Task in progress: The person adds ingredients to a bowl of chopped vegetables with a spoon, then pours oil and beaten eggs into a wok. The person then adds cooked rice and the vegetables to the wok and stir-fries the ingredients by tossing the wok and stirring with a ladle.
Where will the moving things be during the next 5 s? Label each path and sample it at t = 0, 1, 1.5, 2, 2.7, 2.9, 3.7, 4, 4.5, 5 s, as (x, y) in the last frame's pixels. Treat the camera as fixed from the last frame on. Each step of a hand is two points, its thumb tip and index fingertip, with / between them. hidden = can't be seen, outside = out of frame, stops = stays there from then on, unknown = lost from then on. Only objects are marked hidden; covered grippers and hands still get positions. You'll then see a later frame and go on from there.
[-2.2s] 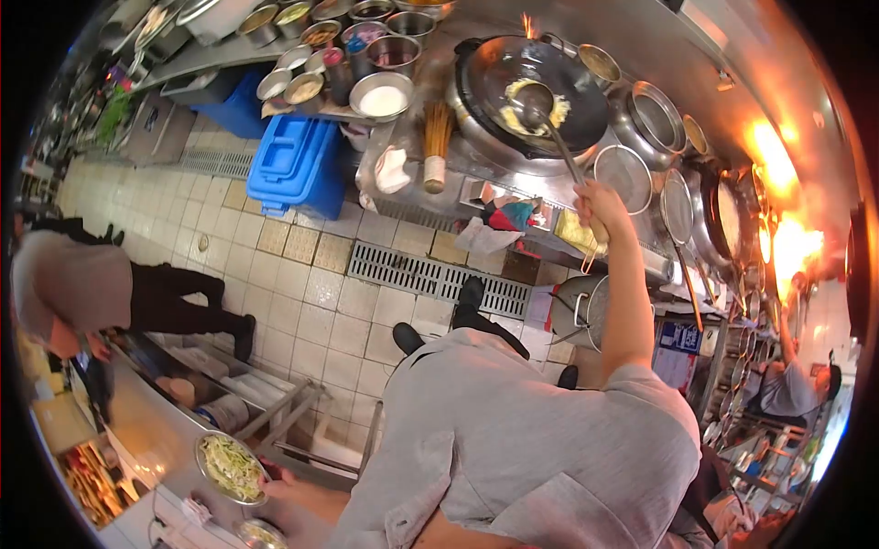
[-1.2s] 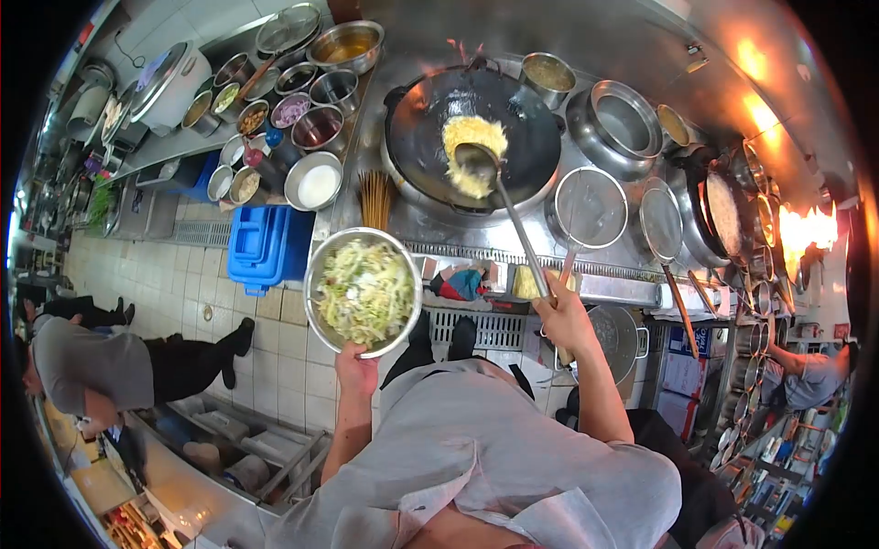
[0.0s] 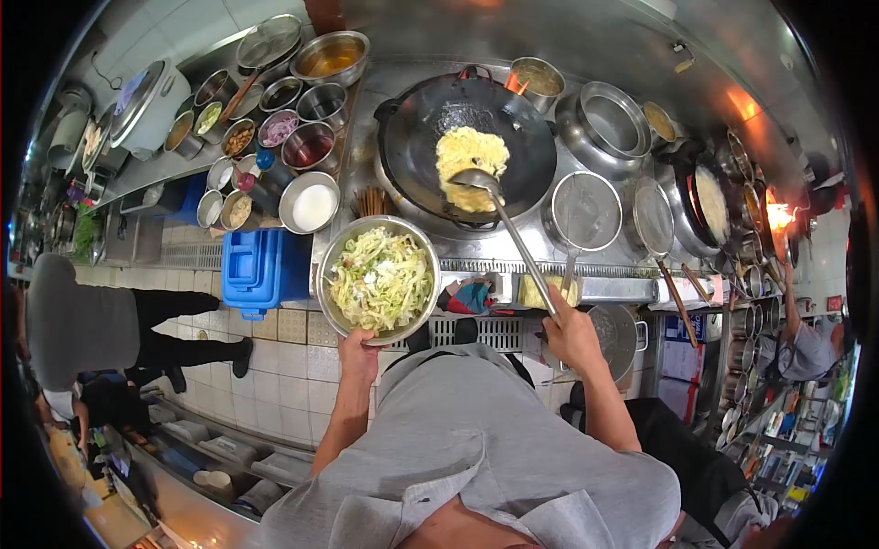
long steel ladle with wooden handle: (511, 231) (533, 196) (524, 183) (554, 213) (567, 214) (567, 211) (529, 198) (512, 209) (491, 224) (547, 260)
steel bowl for vegetables and rice: (378, 280) (383, 261) (392, 236) (395, 205) (492, 103) (495, 96) (271, 347) (302, 539) outside outside
left hand: (367, 330)/(367, 309) (378, 315)/(373, 298) (383, 291)/(382, 281) (389, 255)/(378, 235) (455, 125)/(463, 87) (462, 126)/(469, 88) (302, 396)/(296, 383) (333, 546)/(331, 543) outside outside
right hand: (549, 316)/(553, 280) (548, 264)/(554, 234) (539, 250)/(545, 220) (573, 300)/(580, 268) (571, 294)/(580, 266) (571, 286)/(577, 260) (553, 272)/(553, 250) (521, 220)/(523, 204) (476, 248)/(483, 241) (536, 277)/(550, 299)

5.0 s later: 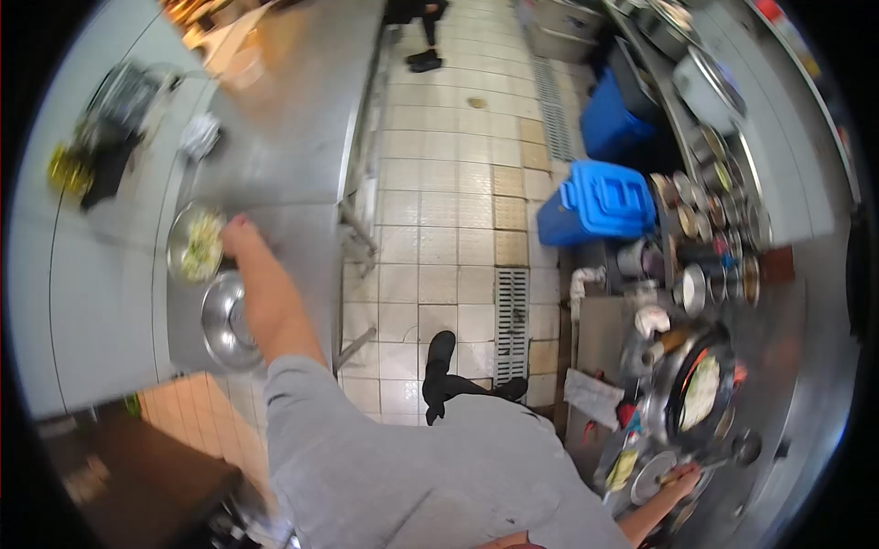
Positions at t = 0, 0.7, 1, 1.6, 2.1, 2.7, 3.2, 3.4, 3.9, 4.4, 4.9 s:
long steel ladle with wooden handle: (714, 464) (692, 435) (704, 444) (702, 465) (719, 450) (698, 430) (691, 432) (701, 447) (707, 432) (696, 427) (689, 453)
steel bowl for vegetables and rice: (198, 243) (567, 185) (728, 348) (750, 412) (763, 394) (270, 363) (240, 313) (257, 321) hidden hidden hidden
white cloth: (652, 321) (652, 321) (652, 321) (652, 321) (652, 321) (652, 321) (652, 321) (652, 321) (652, 321) (675, 369) (682, 409)
left hand: (245, 216)/(243, 223) (519, 215)/(522, 210) (704, 330)/(699, 325) (737, 399)/(737, 398) (753, 377)/(755, 376) (271, 403)/(282, 402) (240, 339)/(238, 339) (314, 338)/(298, 339) (651, 329)/(667, 299) (684, 366)/(678, 365) (692, 407)/(685, 412)
right hand: (697, 462)/(690, 474) (679, 449)/(678, 445) (688, 455)/(691, 454) (676, 487)/(681, 484) (689, 478)/(695, 473) (684, 442)/(682, 438) (672, 450)/(679, 443) (679, 465)/(684, 463) (691, 450)/(694, 446) (675, 456)/(681, 449) (660, 475)/(673, 472)

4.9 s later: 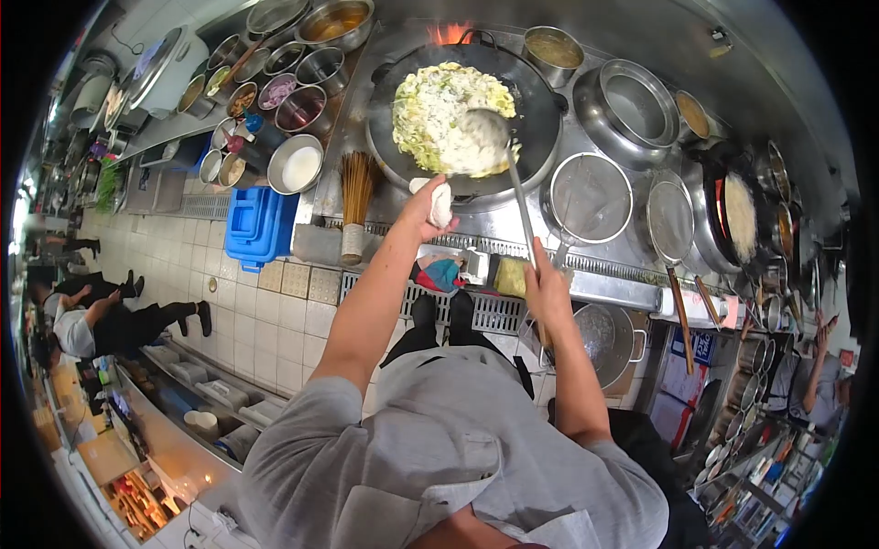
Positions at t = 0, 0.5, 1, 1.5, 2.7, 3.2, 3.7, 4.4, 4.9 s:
long steel ladle with wooden handle: (519, 195) (490, 209) (486, 211) (493, 219) (508, 133) (456, 91) (499, 107) (483, 189) (459, 207)
black wok: (466, 118) (462, 137) (459, 131) (461, 132) (457, 122) (451, 124) (452, 123) (437, 178) (439, 167)
white cloth: (437, 200) (432, 228) (434, 223) (435, 216) (442, 203) (444, 202) (444, 202) (419, 278) (426, 247)
left hand: (441, 176)/(447, 189) (433, 215)/(439, 220) (437, 209)/(441, 213) (437, 204)/(442, 208) (441, 188)/(447, 191) (443, 188)/(450, 192) (445, 185)/(452, 189) (418, 262)/(426, 260) (424, 233)/(433, 237)
right hand: (531, 268)/(540, 237) (525, 294)/(528, 256) (514, 301)/(522, 264) (523, 304)/(527, 265) (551, 160)/(518, 121) (474, 29)/(492, 62) (558, 61)/(558, 83) (574, 160)/(563, 199) (520, 188)/(520, 225)

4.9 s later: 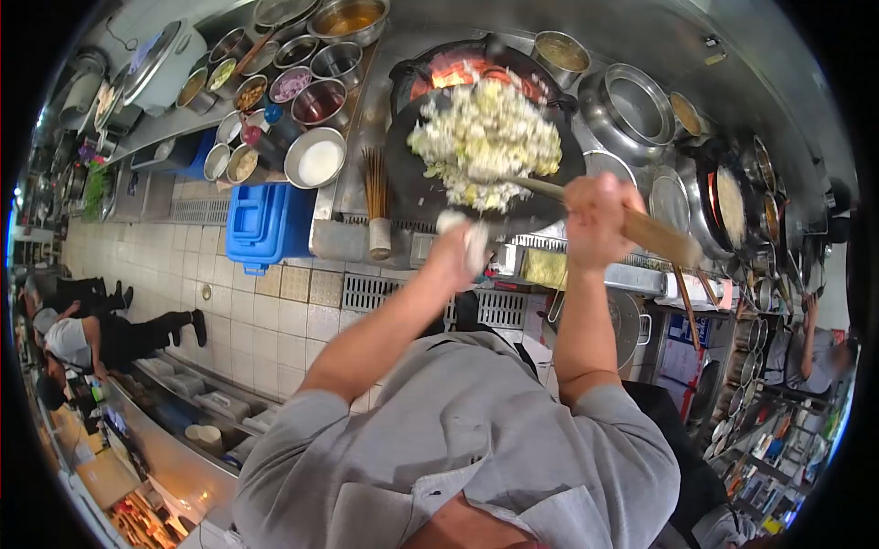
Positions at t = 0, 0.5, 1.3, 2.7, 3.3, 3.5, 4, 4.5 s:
long steel ladle with wooden handle: (549, 191) (533, 180) (527, 82) (557, 76) (559, 129) (543, 99) (581, 85) (569, 184)
black wok: (483, 159) (484, 143) (477, 118) (482, 111) (480, 115) (482, 120) (481, 120) (487, 156)
white cloth: (468, 237) (473, 221) (470, 195) (359, 247) (472, 202) (476, 196) (475, 195) (477, 240)
left hand: (466, 223)/(476, 227) (474, 205)/(482, 211) (471, 181)/(477, 184) (369, 242)/(350, 233) (451, 176)/(475, 189) (469, 168)/(480, 181) (478, 172)/(482, 178) (476, 220)/(484, 221)
right hand: (605, 177)/(601, 207) (550, 164)/(559, 191) (534, 35)/(548, 59) (585, 21)/(589, 30) (595, 99)/(603, 122) (565, 68)/(574, 89) (622, 54)/(621, 70) (660, 151)/(656, 180)

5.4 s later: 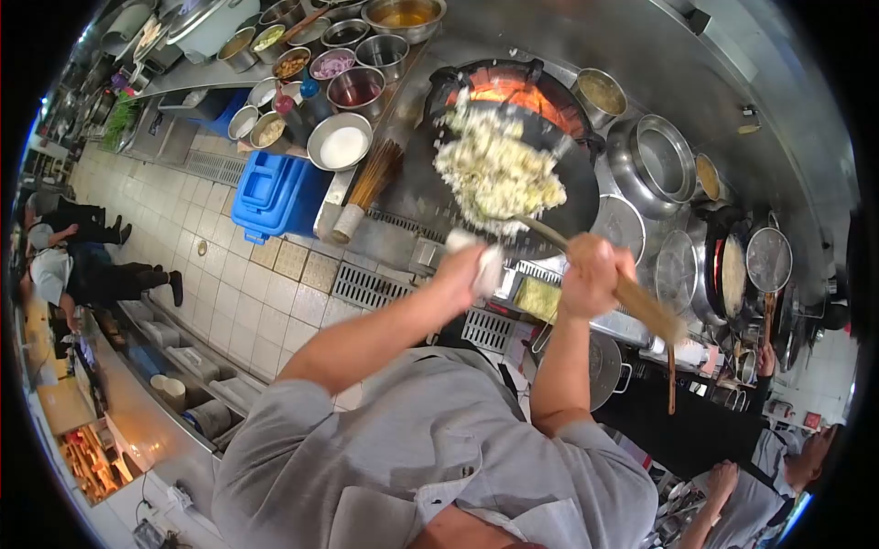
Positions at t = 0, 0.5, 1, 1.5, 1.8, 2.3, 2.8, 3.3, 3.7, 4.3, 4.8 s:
long steel ladle with wooden handle: (558, 240) (555, 233) (570, 195) (561, 127) (556, 118) (567, 124) (538, 144) (480, 143) (502, 104) (555, 82) (595, 106)
black wok: (501, 178) (508, 166) (502, 161) (507, 139) stops
white cloth: (479, 262) (484, 246) (483, 243) (481, 213) (401, 238) (392, 240) stops
red-capped sauce squeeze bottle: (294, 118) (294, 118) (294, 118) (294, 118) (294, 118) (294, 118) (294, 118) (294, 118) (292, 115) (264, 121) (407, 135)
left hand: (482, 244)/(492, 250) (486, 227)/(496, 234) (486, 226)/(493, 231) (486, 193)/(490, 199) (417, 235)/(391, 224) (396, 246)/(373, 213) (380, 243)/(362, 203) (288, 130)/(265, 131) (308, 119)/(294, 110) (276, 121)/(259, 113) (401, 159)/(392, 137)
right hand: (605, 247)/(598, 270) (569, 236)/(567, 249) (548, 191)/(569, 209) (548, 99)/(553, 108) (572, 83)/(573, 99) (599, 90)/(606, 113) (599, 119)/(605, 152) (517, 132)/(519, 156) (516, 80)/(518, 91) (606, 39)/(600, 47) (634, 84)/(627, 93)

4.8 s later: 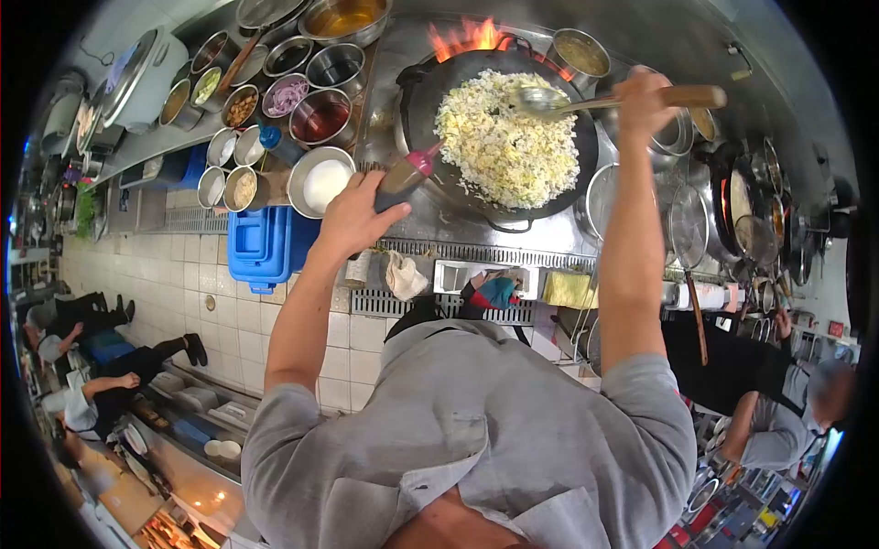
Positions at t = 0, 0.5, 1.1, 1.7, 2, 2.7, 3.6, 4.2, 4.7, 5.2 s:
long steel ladle with wooden handle: (604, 102) (621, 151) (617, 215) (574, 123) (562, 94) (586, 138) (541, 181) (635, 134) (649, 272) (630, 288)
black wok: (503, 135) (503, 135) (503, 135) (503, 135) (503, 135) (503, 135) (503, 135) (505, 136) (500, 182) (499, 198)
white cloth: (404, 276) (404, 276) (404, 276) (404, 276) (404, 276) (404, 276) (404, 272) (498, 241) (491, 287) (495, 317)
red-capped sauce squeeze bottle: (402, 178) (499, 173) (467, 162) (323, 191) (232, 181) (267, 174) stops
left hand: (404, 208)/(385, 181) (487, 200)/(474, 165) (453, 186)/(441, 154) (343, 180)/(321, 159) (242, 172)/(227, 173) (279, 171)/(266, 169) (411, 285)/(380, 259) (487, 214)/(509, 225) (503, 270)/(509, 266) (498, 303)/(509, 302)
right hand: (645, 71)/(639, 83) (632, 122)/(634, 149) (624, 193)/(632, 221) (596, 60)/(601, 74) (586, 39)/(590, 55) (624, 92)/(633, 121) (597, 165)/(601, 197) (672, 93)/(675, 117) (726, 256)/(706, 281) (691, 285)/(672, 301)

